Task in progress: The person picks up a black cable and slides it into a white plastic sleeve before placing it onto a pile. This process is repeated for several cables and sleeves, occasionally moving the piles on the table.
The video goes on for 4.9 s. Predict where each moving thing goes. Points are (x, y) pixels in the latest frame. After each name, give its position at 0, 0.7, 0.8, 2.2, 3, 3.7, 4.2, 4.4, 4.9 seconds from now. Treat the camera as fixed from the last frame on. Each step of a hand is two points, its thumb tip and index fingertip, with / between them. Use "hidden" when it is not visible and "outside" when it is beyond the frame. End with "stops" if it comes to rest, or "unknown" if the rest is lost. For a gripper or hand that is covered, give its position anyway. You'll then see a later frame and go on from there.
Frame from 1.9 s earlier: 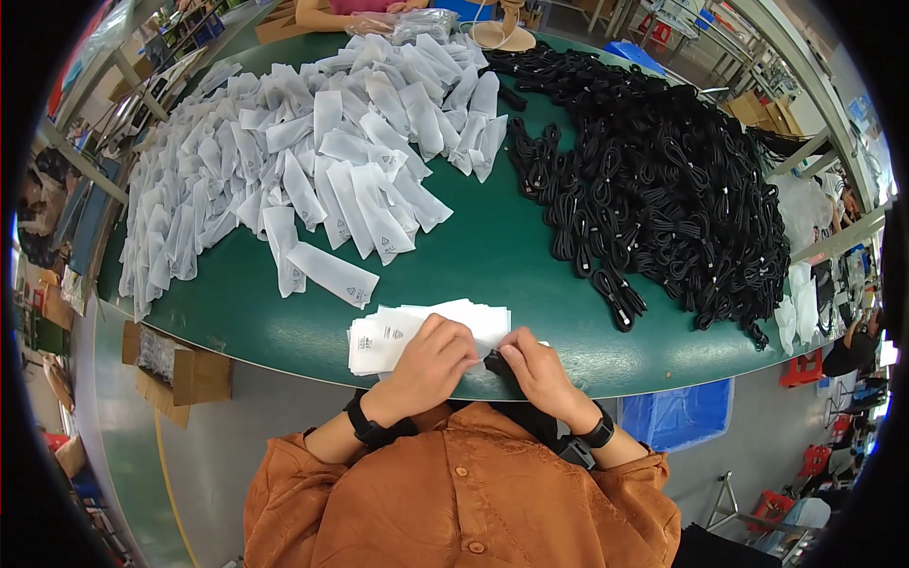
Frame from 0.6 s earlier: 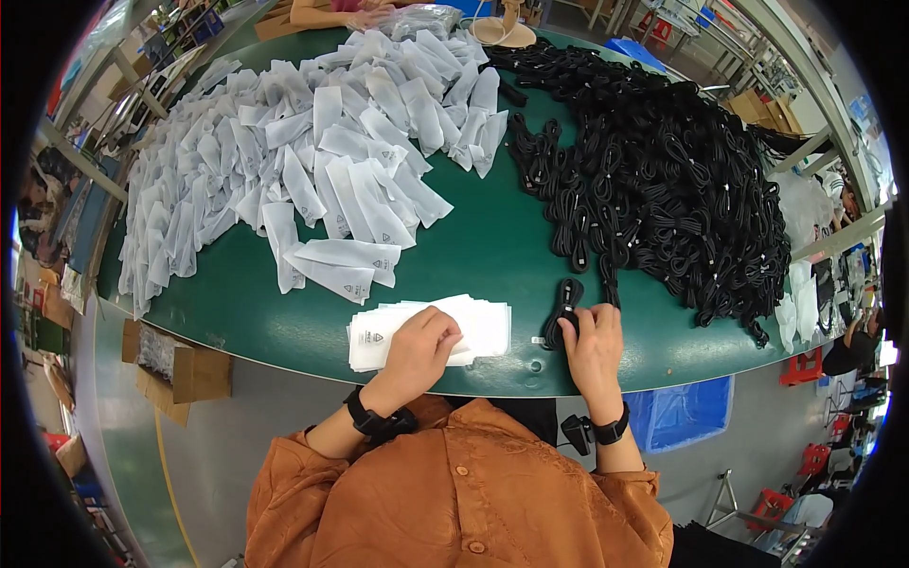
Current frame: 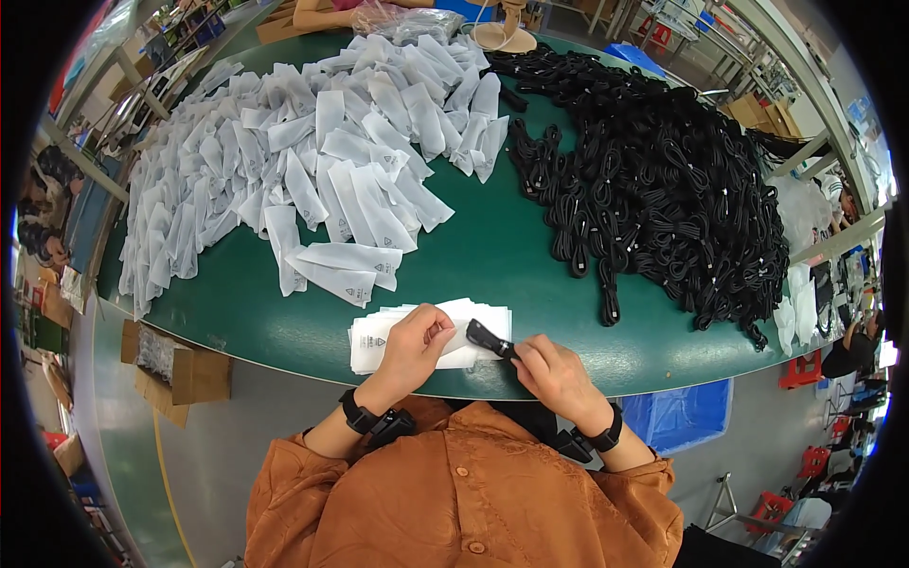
white plastic sleeve: (419, 338) (419, 345) (419, 345) (388, 243) stops
white plastic sleeve: hidden hidden hidden (415, 339) (429, 323) (406, 210) stops
white plastic sleeve: hidden hidden hidden hidden hidden (419, 339) (414, 346) (415, 351) (449, 317)
coiled black cable: hidden hidden hidden (493, 350) (454, 317) hidden hidden hidden hidden
coiled black cable: hidden hidden hidden hidden hidden (525, 314) (499, 354) (497, 357) (469, 308)
left hand: (451, 331)/(447, 329) (462, 342)/(459, 338) (463, 342)/(460, 338) (452, 338)/(447, 336) (433, 309)/(430, 304) (463, 345)/(460, 343) (454, 342)/(450, 338) (462, 348)/(460, 346) (452, 303)/(446, 300)
right hand: (523, 361)/(524, 348) (506, 355)/(496, 340) (505, 353)/(495, 339) (513, 359)/(503, 341) (495, 333)/(477, 310) (539, 326)/(533, 299) (510, 362)/(501, 341) (501, 359)/(494, 340) (491, 326)/(488, 301)

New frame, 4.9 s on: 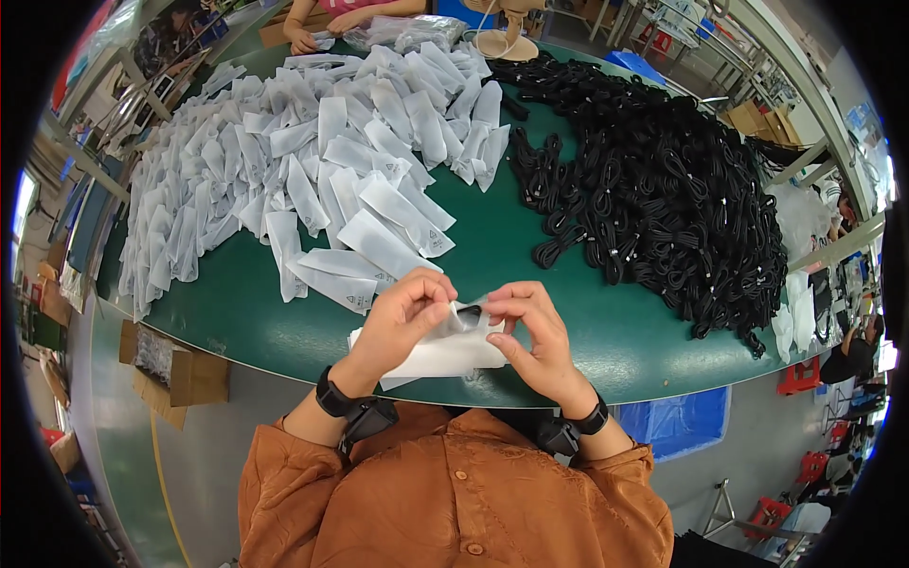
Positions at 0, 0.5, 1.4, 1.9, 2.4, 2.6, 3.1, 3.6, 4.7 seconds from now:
white plastic sleeve: (447, 324) (366, 288) hidden hidden hidden hidden hidden hidden hidden
white plastic sleeve: hidden hidden hidden hidden hidden hidden hidden (427, 354) (411, 343)
coiled black cable: (467, 315) (366, 288) hidden hidden hidden hidden hidden hidden hidden
coiled black cable: hidden hidden hidden hidden hidden hidden (518, 144) (521, 197) (524, 203)
pile of white sleeved cables: (308, 162) (308, 162) (290, 151) (311, 154) (314, 147) (305, 146) (305, 145) (295, 148) (295, 148)
left hand: (450, 310)/(444, 308) (325, 258)/(328, 252) (338, 196)/(332, 183) (363, 266)/(349, 210) (333, 230)/(321, 177) (333, 239)/(320, 182) (328, 240)/(318, 185) (336, 238)/(327, 192) (459, 343)/(455, 339)
right hand: (489, 334)/(486, 309) (447, 215)/(445, 198) (422, 170)/(430, 127) (391, 273)/(400, 202) (358, 229)/(368, 169) (443, 160)/(449, 135) (505, 185)/(524, 163) (524, 262)/(535, 221) (536, 358)/(537, 346)

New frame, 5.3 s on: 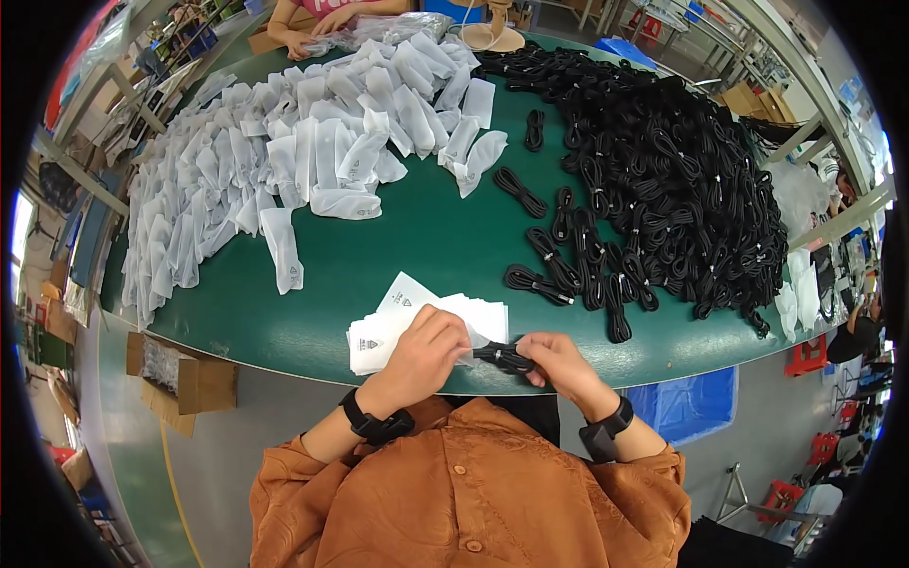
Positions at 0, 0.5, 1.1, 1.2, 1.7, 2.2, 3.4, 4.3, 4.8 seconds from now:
white plastic sleeve: (430, 319) (443, 318) (351, 216) stops
white plastic sleeve: hidden hidden (426, 335) (426, 335) (416, 342) (431, 335) (334, 187) stops
white plastic sleeve: hidden hidden hidden hidden hidden hidden (434, 336) (413, 347) (423, 315)
coiled black cable: (506, 358) (480, 322) hidden hidden hidden hidden hidden hidden hidden
coiled black cable: (538, 284) (538, 284) (539, 290) (527, 300) (491, 349) (488, 334) hidden hidden hidden
coiled black cable: (554, 260) (554, 260) (554, 260) (554, 260) (554, 260) (554, 260) (547, 251) (507, 363) (485, 331)
left hand: (461, 344)/(461, 342) (448, 307)/(443, 303) (436, 322)/(431, 302) (459, 341)/(457, 329) (454, 340)/(451, 337) (452, 324)/(448, 318) (414, 300)/(410, 278) (464, 351)/(461, 350) (455, 324)/(447, 321)
right hand: (515, 356)/(515, 349) (472, 333)/(483, 311) (551, 303)/(546, 285) (542, 312)/(538, 292) (507, 358)/(496, 337) (488, 349)/(474, 332) (559, 278)/(562, 256) (511, 359)/(503, 358) (479, 340)/(481, 312)

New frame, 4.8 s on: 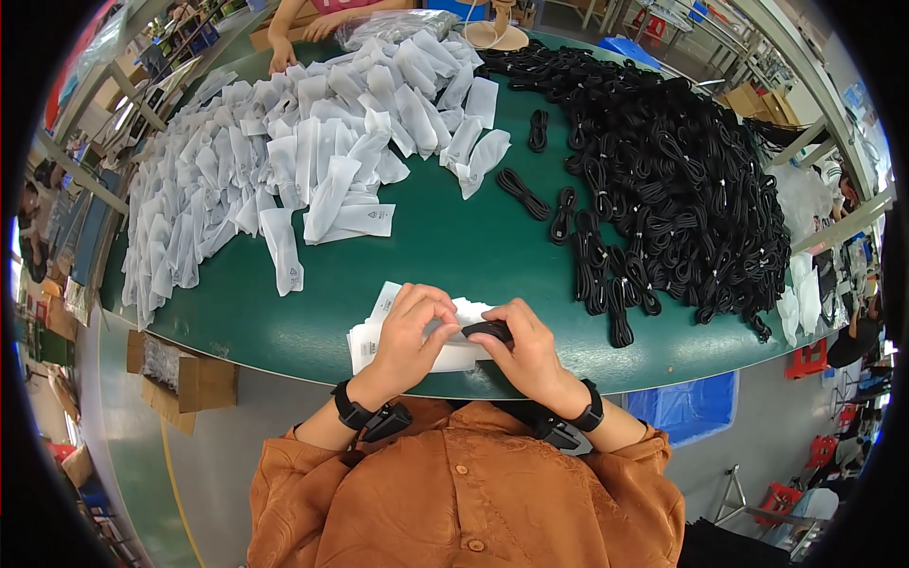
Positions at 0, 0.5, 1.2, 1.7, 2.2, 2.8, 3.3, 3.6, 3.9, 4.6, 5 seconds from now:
white plastic sleeve: (423, 317) (351, 227) (334, 238) stops
white plastic sleeve: hidden (430, 337) (417, 341) (416, 344) (433, 334) (348, 229) stops
white plastic sleeve: hidden hidden hidden hidden hidden (428, 337) (417, 344) (415, 348) (430, 339) (346, 234) (368, 246)
coiled black cable: (596, 281) (598, 275) (513, 339) (510, 365) (477, 337) hidden hidden hidden hidden hidden hidden
coiled black cable: hidden hidden (582, 289) (582, 289) (582, 289) (577, 282) (494, 346) (503, 361) (484, 339) hidden hidden
coiled black cable: hidden hidden (579, 242) (579, 242) (579, 242) (579, 242) (579, 242) (579, 242) (579, 242) (581, 244) (541, 298)
left hand: (455, 325)/(447, 322) (344, 236)/(335, 218) (454, 340)/(450, 337) (466, 353)/(464, 352) (446, 321)/(441, 319) (461, 347)/(460, 336) (450, 341)/(446, 339) (465, 354)/(464, 352) (458, 336)/(455, 334) (367, 263)/(365, 245) (469, 341)/(467, 337)
right hand: (479, 341)/(481, 313) (579, 285)/(587, 266) (541, 360)/(541, 339) (525, 375)/(516, 355) (475, 344)/(474, 316) (575, 309)/(579, 297) (524, 356)/(510, 341) (509, 358)/(500, 339) (502, 348)/(486, 329) (572, 263)/(575, 238) (551, 310)/(555, 290)

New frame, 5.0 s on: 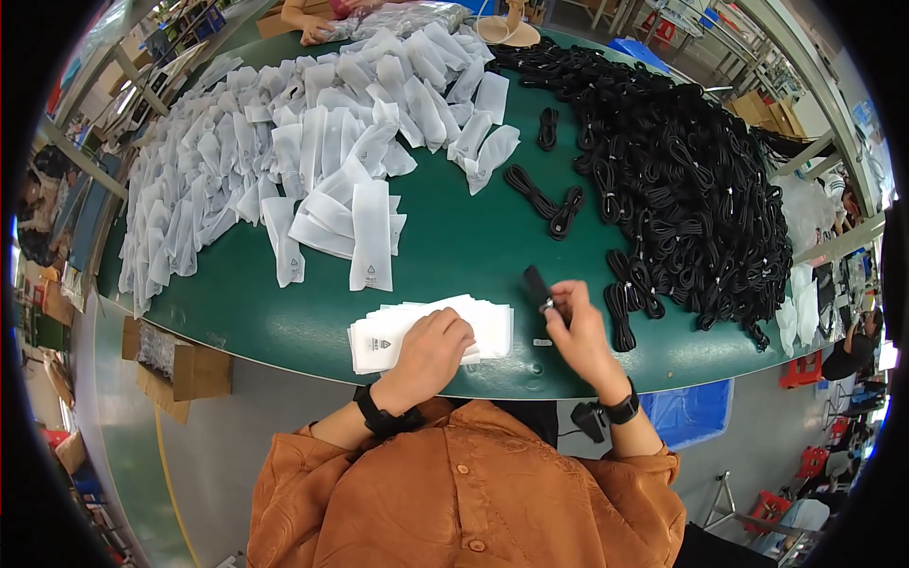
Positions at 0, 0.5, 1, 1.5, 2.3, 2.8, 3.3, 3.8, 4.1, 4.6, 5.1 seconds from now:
white plastic sleeve: (423, 332) (415, 341) (443, 345) (324, 224) (300, 240) stops
white plastic sleeve: hidden hidden hidden (431, 333) (418, 333) (416, 342) (419, 337) (445, 324) (397, 240) (359, 186) (359, 186)
coiled black cable: (544, 297) (507, 357) (503, 335) hidden hidden hidden hidden hidden hidden hidden hidden
coiled black cable: (619, 318) (619, 318) (619, 318) (616, 306) (505, 340) (497, 354) (502, 351) (487, 332) hidden hidden hidden
coiled black cable: (530, 192) (530, 192) (530, 192) (530, 192) (530, 192) (530, 192) (530, 192) (530, 192) (530, 192) (554, 225) (516, 339)
left hand: (468, 337)/(467, 333) (465, 345)/(464, 341) (461, 333)/(456, 331) (300, 217)/(292, 205) (458, 330)/(452, 328) (459, 332)/(454, 330) (460, 335)/(458, 333) (456, 316)/(452, 310) (365, 221)/(370, 217) (466, 338)/(463, 331) (455, 327)/(451, 325)
right hand: (552, 309)/(557, 289) (516, 359)/(502, 346) (491, 359)/(480, 338) (613, 306)/(622, 293) (524, 350)/(514, 325) (526, 367)/(496, 347) (504, 347)/(498, 341) (491, 341)/(478, 315) (517, 246)/(513, 211) (564, 248)/(569, 241) (553, 352)/(550, 351)

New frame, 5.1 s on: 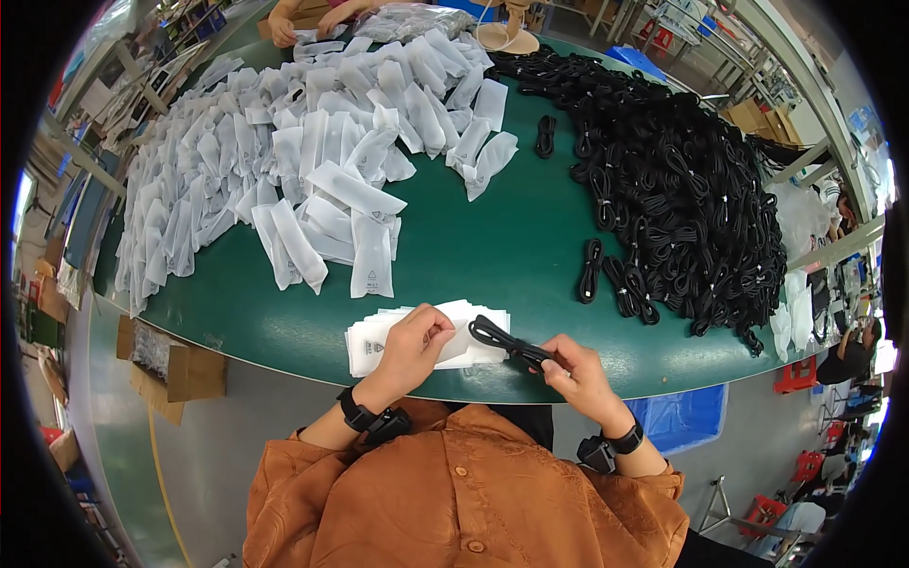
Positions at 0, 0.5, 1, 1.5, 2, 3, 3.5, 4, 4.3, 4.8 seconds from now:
white plastic sleeve: (415, 339) (412, 345) (404, 338) (407, 335) (406, 334) (403, 279) (298, 237) stops
white plastic sleeve: hidden hidden hidden hidden hidden (428, 335) (428, 335) (414, 337) (409, 340) (437, 318)
coiled black cable: (511, 345) (507, 361) (499, 348) (504, 334) (488, 351) (403, 280) hidden hidden hidden hidden
coiled black cable: (589, 270) (589, 270) (589, 270) (589, 270) (589, 270) (589, 270) (568, 277) (502, 342) (502, 355) (456, 312)
left hand: (450, 333)/(446, 330) (459, 350)/(459, 348) (446, 342)/(447, 334) (447, 334)/(444, 331) (442, 331)/(439, 330) (378, 249)/(381, 248) (452, 329)/(449, 318) (454, 339)/(450, 334) (461, 345)/(457, 342) (421, 291)/(419, 288)
right hand: (548, 358)/(545, 357) (536, 351)/(531, 367) (531, 350)/(522, 360) (535, 346)/(523, 348) (519, 356)/(509, 355) (509, 300)/(505, 278) (570, 297)/(579, 280) (514, 351)/(510, 333) (498, 358)/(490, 340) (487, 331)/(479, 299)

